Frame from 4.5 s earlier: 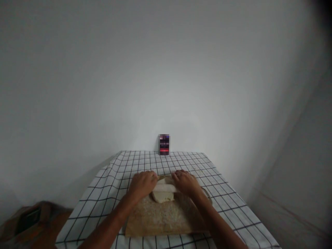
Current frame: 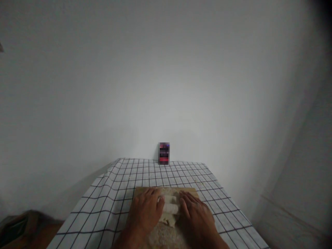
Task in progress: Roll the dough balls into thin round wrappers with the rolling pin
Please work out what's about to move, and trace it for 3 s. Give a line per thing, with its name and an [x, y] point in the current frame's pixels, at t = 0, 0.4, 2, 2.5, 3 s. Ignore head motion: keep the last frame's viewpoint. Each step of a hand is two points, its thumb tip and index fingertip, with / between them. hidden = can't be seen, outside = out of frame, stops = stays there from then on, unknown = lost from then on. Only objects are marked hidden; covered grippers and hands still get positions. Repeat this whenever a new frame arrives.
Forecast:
wooden rolling pin: [171, 208] [171, 199] [167, 199] [170, 208] [173, 216]
left hand: [161, 197]/[163, 195] [163, 184]/[160, 186] [161, 198]/[160, 201] [161, 198]/[162, 200] outside/[163, 208]
right hand: [183, 201]/[176, 197] [180, 192]/[175, 189] [174, 209]/[182, 210] [174, 211]/[180, 206] [182, 220]/[186, 214]

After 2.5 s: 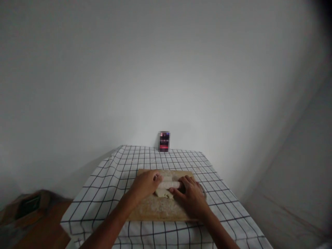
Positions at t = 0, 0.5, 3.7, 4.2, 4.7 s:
wooden rolling pin: [168, 185] [170, 190] [162, 172] [164, 174] [163, 168]
left hand: [161, 176]/[161, 178] [158, 221]/[162, 185] [151, 162]/[154, 161] [152, 168]/[156, 168] [154, 161]/[155, 163]
right hand: [172, 187]/[177, 183] [178, 194]/[182, 190] [174, 168]/[173, 167] [175, 166]/[176, 175] [174, 162]/[173, 164]

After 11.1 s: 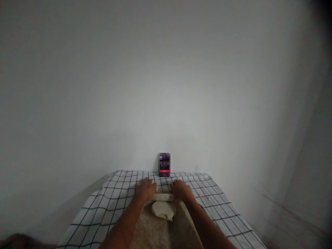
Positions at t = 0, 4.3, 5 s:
wooden rolling pin: [163, 197] [165, 204] [165, 208]
right hand: [173, 185]/[173, 188] [177, 200]/[175, 202] [174, 202]/[173, 199]

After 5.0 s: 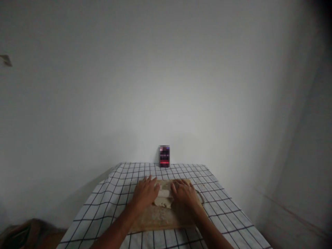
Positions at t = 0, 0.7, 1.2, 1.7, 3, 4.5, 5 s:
right hand: [173, 188]/[172, 186] [175, 190]/[173, 190] [175, 191]/[172, 189] [175, 187]/[173, 188] [176, 184]/[175, 189] [178, 195]/[177, 197] [176, 188]/[174, 192]

